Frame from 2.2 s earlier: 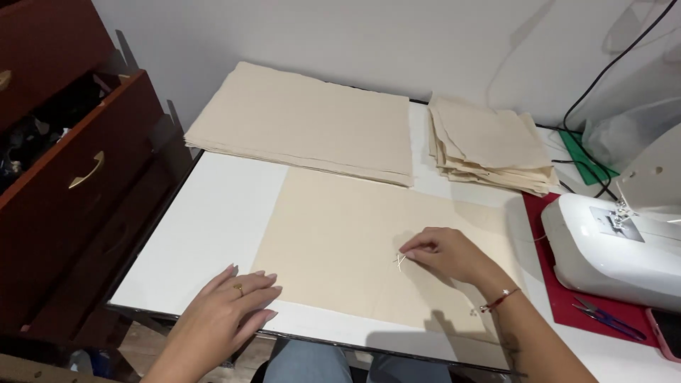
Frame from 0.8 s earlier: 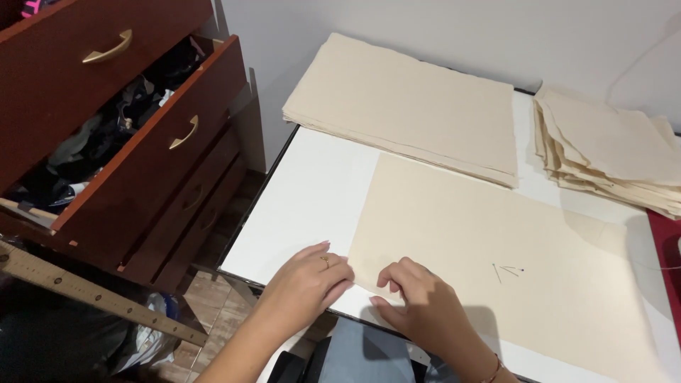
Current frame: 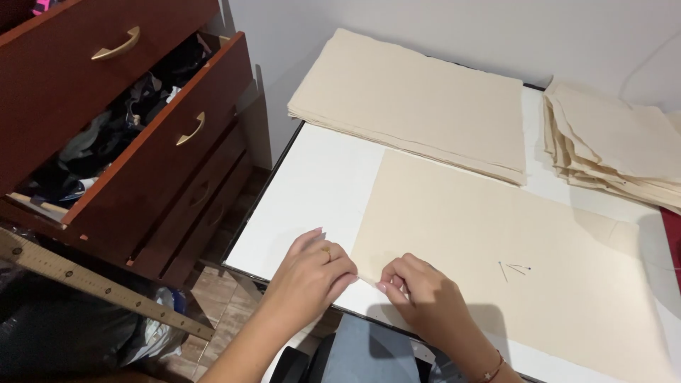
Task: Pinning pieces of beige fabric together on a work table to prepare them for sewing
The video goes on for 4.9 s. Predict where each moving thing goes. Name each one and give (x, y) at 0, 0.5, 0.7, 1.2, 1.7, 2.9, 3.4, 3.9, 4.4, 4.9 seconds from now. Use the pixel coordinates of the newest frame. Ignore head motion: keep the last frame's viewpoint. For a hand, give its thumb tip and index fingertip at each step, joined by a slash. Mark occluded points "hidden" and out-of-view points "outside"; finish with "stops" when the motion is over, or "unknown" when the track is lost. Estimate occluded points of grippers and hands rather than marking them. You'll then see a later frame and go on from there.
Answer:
left hand: (357, 277)/(353, 277) (355, 271)/(346, 272) (356, 270)/(345, 273) (336, 267)/(346, 258) (361, 305)/(356, 276) (399, 358)/(391, 285) (421, 363)/(407, 291) (433, 369)/(419, 294) (451, 375)/(439, 301) (465, 382)/(454, 306)
right hand: (384, 287)/(389, 289) (379, 283)/(392, 292) (375, 282)/(390, 289) (373, 284)/(391, 292) (373, 282)/(390, 291) (412, 295)/(420, 297) (427, 299)/(437, 301) (441, 306)/(451, 309) (454, 311)/(464, 315) (479, 319)/(485, 324)

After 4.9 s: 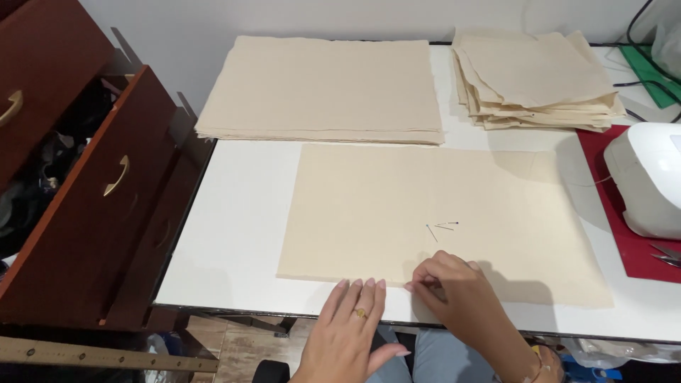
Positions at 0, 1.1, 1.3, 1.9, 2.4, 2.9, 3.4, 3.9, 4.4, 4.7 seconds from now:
beige fabric sheet: (434, 216) (401, 215) stops
left hand: (409, 352)/(382, 283) (390, 346)/(366, 289) (397, 348)/(378, 289) (411, 351)/(391, 289) (427, 352)/(409, 291) (439, 355)/(415, 290) (454, 368)/(428, 292) (469, 365)/(443, 291) (478, 365)/(455, 294) (485, 361)/(473, 295)
right hand: (415, 287)/(421, 291) (393, 290)/(400, 290) (397, 292)/(405, 292) (413, 292)/(424, 296) (425, 291)/(435, 296) (443, 293)/(448, 298) (456, 293)/(458, 298) (472, 296)/(473, 297) (490, 297)/(491, 300) (490, 302)/(497, 301)

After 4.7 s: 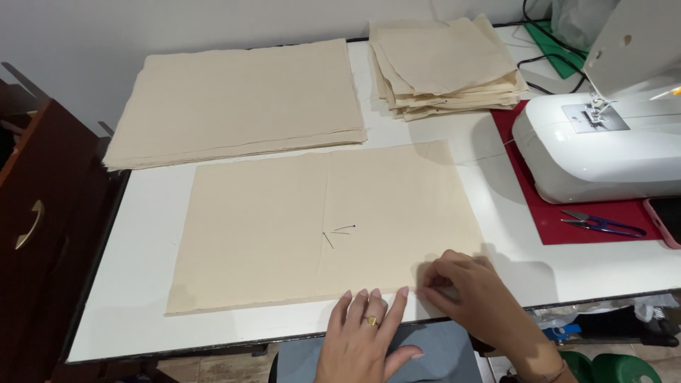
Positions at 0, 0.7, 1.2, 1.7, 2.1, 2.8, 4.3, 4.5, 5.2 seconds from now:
beige fabric sheet: (326, 221) (326, 222) (325, 224) (326, 223) (326, 223) (329, 224) (327, 223) (327, 222) (298, 242)
left hand: (424, 353)/(403, 290) (442, 349)/(416, 288) (450, 347)/(424, 287) (469, 351)/(439, 287) (479, 353)/(452, 286) (497, 353)/(469, 285) (515, 341)/(493, 277) (510, 361)/(500, 292) (185, 358)/(181, 329)
right hand: (423, 293)/(429, 292) (436, 286)/(449, 287) (455, 284)/(462, 287) (472, 285)/(478, 285) (476, 291)/(489, 285) (494, 284)/(499, 284) (519, 296)/(514, 273) (513, 298)/(510, 272) (223, 330)/(202, 319)

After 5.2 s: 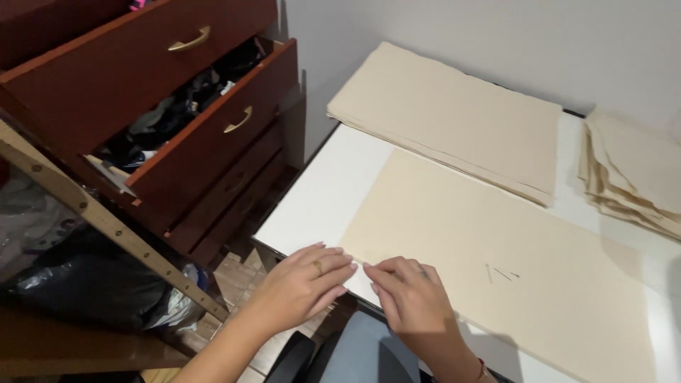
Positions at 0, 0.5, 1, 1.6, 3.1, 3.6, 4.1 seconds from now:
beige fabric sheet: (495, 261) (483, 253) (482, 251) (483, 251) (490, 253) stops
left hand: (346, 291)/(356, 267) (328, 253)/(330, 261) (346, 245)/(342, 246) (349, 244)/(341, 241) (370, 310)/(372, 253) (374, 337)/(391, 264) (375, 345)/(405, 271)
right hand: (378, 289)/(366, 270) (370, 271)/(363, 267) (363, 263)/(369, 265) (370, 257)/(377, 267) (384, 265)/(399, 277) (406, 277)/(418, 287) (422, 287)/(437, 296)

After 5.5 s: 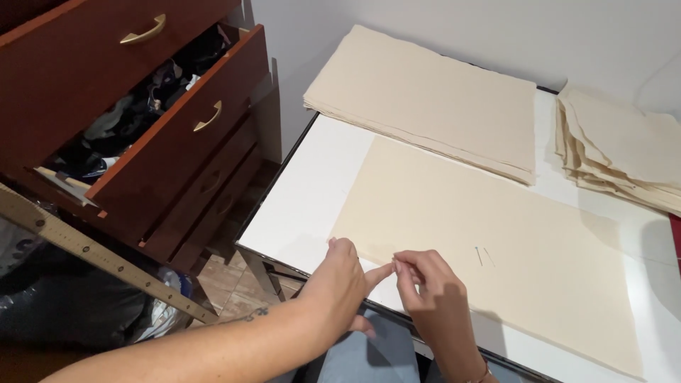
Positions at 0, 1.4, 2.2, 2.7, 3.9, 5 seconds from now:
black-headed sewing pin: (395, 259) hidden (374, 260) (375, 260) (355, 254) (355, 254)
left hand: (371, 336)/(396, 259) (369, 305)/(353, 247) (377, 304)/(363, 255) (375, 301)/(363, 255) (404, 316)/(395, 270) (426, 350)/(415, 275)
right hand: (401, 269)/(394, 264) (392, 262)/(381, 259) (392, 257)/(388, 261) (388, 263)/(385, 259) (415, 289)/(419, 282) (435, 293)/(444, 295)

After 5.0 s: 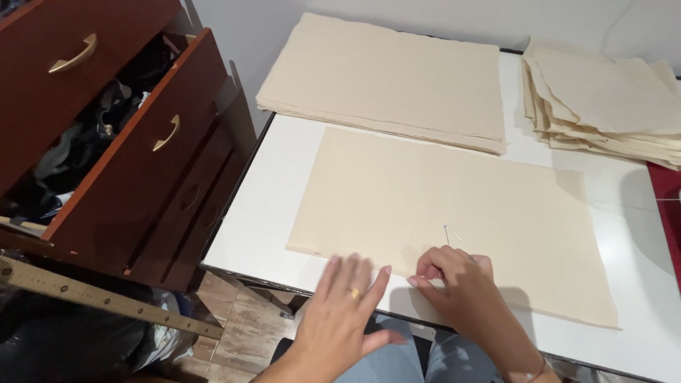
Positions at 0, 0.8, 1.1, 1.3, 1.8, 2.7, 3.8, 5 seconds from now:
white-headed sewing pin: (455, 234) (455, 234) (455, 234) (455, 234) (455, 234) (455, 234) (482, 256) (466, 292)
left hand: (407, 343)/(386, 268) (432, 345)/(416, 275) (435, 347)/(427, 277) (444, 350)/(431, 278) (453, 348)/(446, 281) (475, 364)/(461, 289) (483, 363)/(475, 290) (468, 342)/(452, 292)
right hand: (413, 282)/(423, 283) (436, 283)/(448, 288) (451, 290)/(456, 291) (457, 288)/(460, 291) (480, 292)/(482, 300) (485, 294)/(496, 303) (490, 258)/(482, 255) (488, 304)/(478, 292)

